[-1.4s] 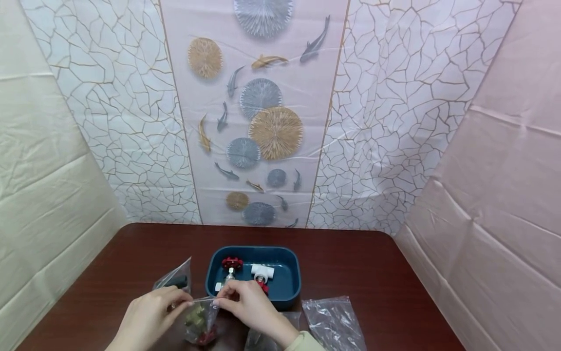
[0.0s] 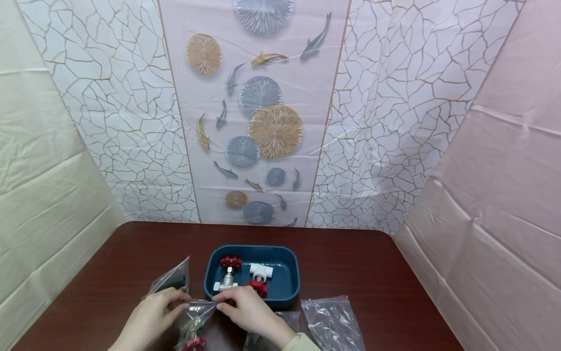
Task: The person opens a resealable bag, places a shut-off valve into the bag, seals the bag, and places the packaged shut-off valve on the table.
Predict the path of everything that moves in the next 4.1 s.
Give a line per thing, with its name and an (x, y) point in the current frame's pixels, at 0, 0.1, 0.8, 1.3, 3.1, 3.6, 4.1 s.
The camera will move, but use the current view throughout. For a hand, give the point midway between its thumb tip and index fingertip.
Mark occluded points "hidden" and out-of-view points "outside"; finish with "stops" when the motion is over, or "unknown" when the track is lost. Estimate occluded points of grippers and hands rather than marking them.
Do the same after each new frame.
clear bag with brass valve: (195, 326) (195, 326) (194, 316) (193, 307) stops
clear resealable bag: (267, 336) (267, 336) (267, 336) (267, 336) hidden (261, 331) (256, 332)
left hand: (198, 301) (199, 301) (240, 310) (258, 323) unknown
right hand: (221, 301) (222, 301) (270, 296) (291, 303) unknown

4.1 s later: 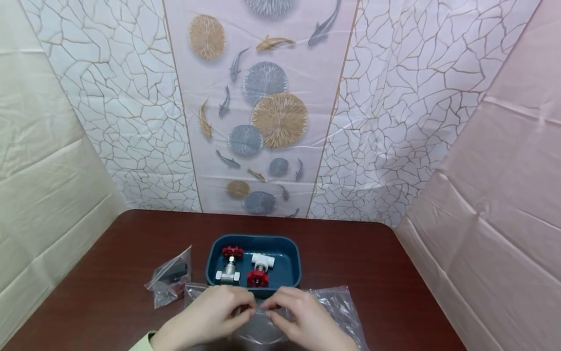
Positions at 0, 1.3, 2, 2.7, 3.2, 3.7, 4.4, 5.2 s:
clear resealable bag: (260, 324) (243, 297) (238, 297) (241, 296) (242, 297) (243, 300) (250, 304) (252, 310)
left hand: (261, 311) (236, 261) (227, 261) (237, 266) (240, 278) (236, 275) (246, 281) (247, 285)
right hand: (269, 310) (266, 299) (261, 316) (264, 269) (265, 270) (278, 251) (265, 248) (260, 263)

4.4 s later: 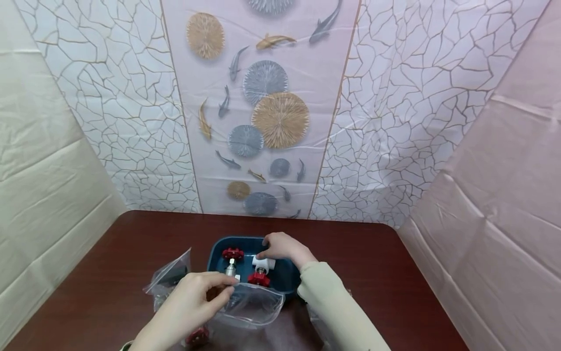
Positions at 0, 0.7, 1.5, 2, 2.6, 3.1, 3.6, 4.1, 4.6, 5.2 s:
clear resealable bag: (249, 311) (252, 317) (251, 317) (253, 319) (254, 321) (257, 321) (260, 315) (257, 321) (254, 324) (248, 332)
white valve with red handwheel: (261, 270) (261, 270) (265, 273) (269, 281) (268, 279) (280, 256) (284, 285) (281, 309) (276, 322) (264, 336)
left hand: (245, 286) (246, 291) (247, 291) (249, 293) (251, 294) (254, 295) (257, 288) (258, 286) (261, 290) (265, 302)
right hand: (265, 250) (260, 265) (263, 264) (269, 275) (271, 270) (281, 245) (280, 266) (278, 294) (273, 310) (263, 326)

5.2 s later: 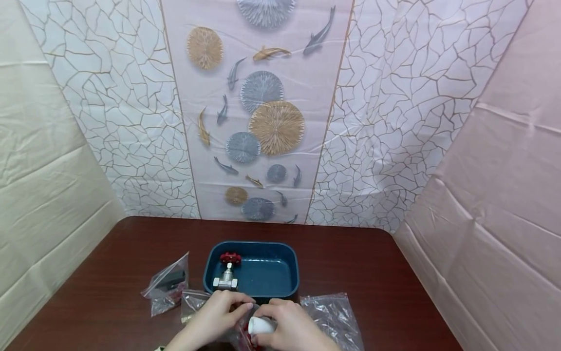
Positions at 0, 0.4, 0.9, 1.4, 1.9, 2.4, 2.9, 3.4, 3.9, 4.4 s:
clear resealable bag: (244, 332) (241, 335) (240, 336) (248, 332) (253, 331) (254, 331) (256, 330) (257, 325) (255, 321) (254, 318)
left hand: (261, 304) (261, 308) (258, 308) (257, 309) (256, 309) (256, 309) (256, 307) (255, 299) (253, 292) (249, 289)
right hand: (259, 327) (255, 331) (258, 329) (275, 333) (277, 327) (279, 323) (281, 318) (278, 308) (278, 299) (278, 293)

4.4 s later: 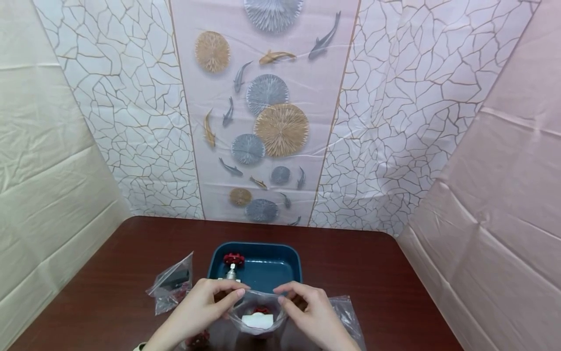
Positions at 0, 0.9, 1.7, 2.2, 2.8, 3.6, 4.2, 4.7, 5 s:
left hand: (253, 289) (250, 286) (253, 278) (253, 277) (246, 296) (234, 301) (230, 299) (233, 299) (235, 299)
right hand: (281, 293) (281, 291) (282, 281) (284, 282) (283, 281) (290, 298) (294, 298) stops

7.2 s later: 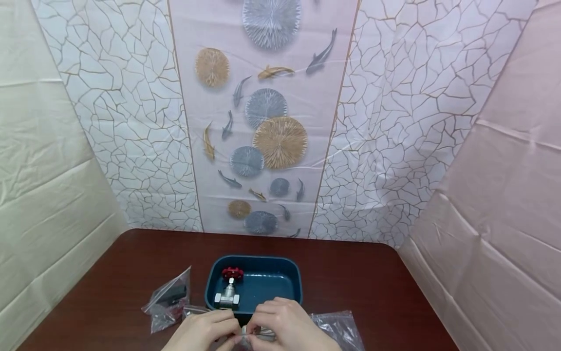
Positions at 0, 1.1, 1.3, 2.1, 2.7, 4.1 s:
left hand: (248, 337) (246, 333) (245, 334) (243, 333) (242, 335) (236, 329)
right hand: (252, 331) (268, 330) (270, 330) (283, 327) (289, 328) (298, 324)

